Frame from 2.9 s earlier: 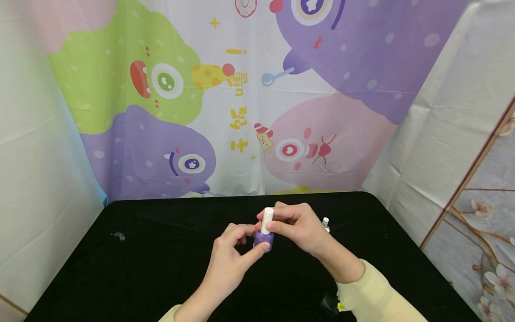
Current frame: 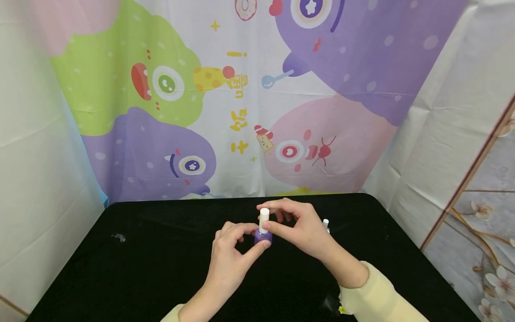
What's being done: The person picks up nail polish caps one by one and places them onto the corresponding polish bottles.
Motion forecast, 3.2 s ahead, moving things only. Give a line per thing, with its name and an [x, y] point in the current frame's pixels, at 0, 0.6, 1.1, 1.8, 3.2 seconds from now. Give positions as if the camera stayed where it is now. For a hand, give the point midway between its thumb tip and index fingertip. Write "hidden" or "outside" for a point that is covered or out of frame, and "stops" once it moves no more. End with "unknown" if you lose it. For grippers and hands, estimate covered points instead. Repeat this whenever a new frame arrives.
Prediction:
purple nail polish bottle: [263, 238] [262, 235] [269, 229] [283, 224] [289, 237]
white nail polish cap: [264, 219] [266, 220] [273, 214] [288, 211] [291, 227]
left hand: [263, 234] [263, 230] [258, 227] [240, 229] [212, 239]
right hand: [259, 214] [263, 214] [269, 209] [283, 208] [287, 223]

